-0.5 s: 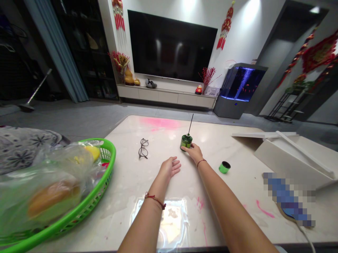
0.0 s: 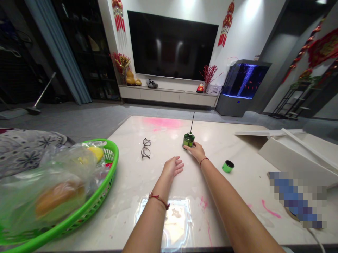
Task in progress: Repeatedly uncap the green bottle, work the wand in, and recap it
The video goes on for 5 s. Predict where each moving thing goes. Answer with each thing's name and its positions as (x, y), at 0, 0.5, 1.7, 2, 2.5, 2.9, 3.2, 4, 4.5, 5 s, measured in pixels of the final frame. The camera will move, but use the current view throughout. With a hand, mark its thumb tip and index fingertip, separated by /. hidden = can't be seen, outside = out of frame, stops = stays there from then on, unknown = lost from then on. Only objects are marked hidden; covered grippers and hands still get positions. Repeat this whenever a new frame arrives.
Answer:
thin black wand: (192, 123) hidden hidden (191, 122) (189, 121) (188, 122) (187, 122) stops

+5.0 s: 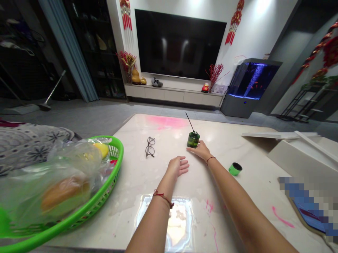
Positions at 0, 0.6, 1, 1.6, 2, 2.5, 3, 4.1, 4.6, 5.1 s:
thin black wand: (190, 122) (190, 122) (191, 123) (191, 125) (191, 125) (194, 125) (195, 126) (198, 127) stops

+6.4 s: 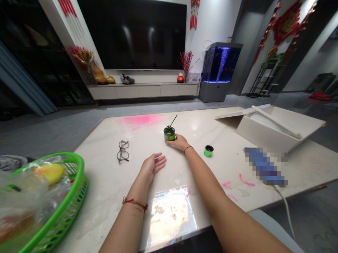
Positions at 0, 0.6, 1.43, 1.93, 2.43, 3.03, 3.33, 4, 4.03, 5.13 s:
left hand: (159, 155)/(162, 154) (159, 155)/(162, 154) (159, 155)/(162, 154) (159, 155)/(162, 153) (159, 156)/(162, 154) (159, 156)/(162, 155) (158, 156)/(162, 155) (158, 157)/(161, 155) (157, 157)/(161, 156) (164, 164)/(167, 165)
right hand: (166, 143)/(170, 138) (167, 143)/(173, 137) (167, 141)/(171, 137) (166, 143)/(171, 138) (169, 145)/(172, 137) (169, 145)/(171, 139) (170, 145)/(172, 140) (169, 147)/(174, 140) (169, 147)/(174, 140) (178, 156)/(180, 148)

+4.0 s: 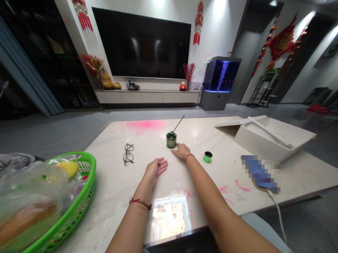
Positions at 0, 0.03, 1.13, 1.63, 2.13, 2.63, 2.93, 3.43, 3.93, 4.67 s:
thin black wand: (178, 124) (178, 124) (178, 124) (178, 124) (178, 124) (178, 124) (177, 123) (172, 126) stops
left hand: (161, 160)/(164, 159) (161, 160)/(164, 159) (167, 166)/(170, 168) (169, 169)/(174, 167) (161, 168)/(164, 148) (164, 164)/(164, 165) (163, 164)/(164, 166) stops
right hand: (172, 151)/(176, 145) (172, 151)/(176, 145) (179, 160)/(181, 153) (192, 166)/(185, 160) (190, 160)/(178, 147) (179, 140)/(178, 140) (170, 131)/(169, 132) (170, 132)/(169, 133) (172, 134)/(172, 134) (170, 135)/(172, 136)

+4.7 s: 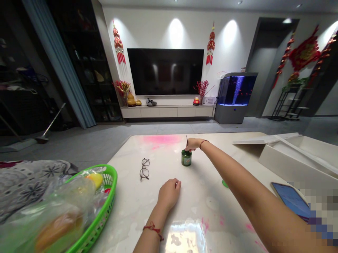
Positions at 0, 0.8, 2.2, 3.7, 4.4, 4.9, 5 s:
thin black wand: (187, 142) (185, 141) (190, 132) (216, 190) stops
shiny green cap: (225, 183) (225, 183) (225, 183) (225, 183) (228, 181) (189, 139) (185, 140)
right hand: (186, 151)/(188, 152) (185, 153)/(186, 152) (190, 141)/(191, 138) (214, 180)/(211, 182) (226, 183)/(225, 180) (186, 143)/(186, 139) (183, 143)/(184, 139)

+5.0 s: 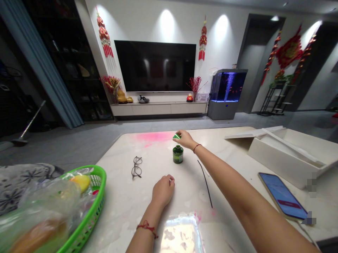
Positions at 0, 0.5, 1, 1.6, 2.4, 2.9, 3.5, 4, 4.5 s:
green glass bottle: (178, 155) (178, 155) (178, 155) (177, 166) (174, 173) (174, 172) (177, 175) (179, 176) (182, 177)
shiny green cap: (177, 136) (177, 140) (177, 144) (176, 154) (174, 163) (175, 162) (176, 165) (177, 166) (182, 165)
left hand: (172, 181)/(174, 182) (171, 182)/(174, 182) (171, 181)/(174, 182) (176, 179)/(168, 169) (179, 179)/(174, 171) (180, 179)/(174, 170) (184, 181)/(177, 169) (189, 184)/(185, 176) (188, 186)/(185, 174)
right hand: (175, 140)/(176, 136) (174, 143)/(177, 140) (175, 151)/(174, 143) (175, 166)/(173, 150) (191, 158)/(185, 158) (170, 169)/(173, 160) (171, 166)/(176, 163) (171, 171)/(177, 165) (173, 175)/(183, 164)

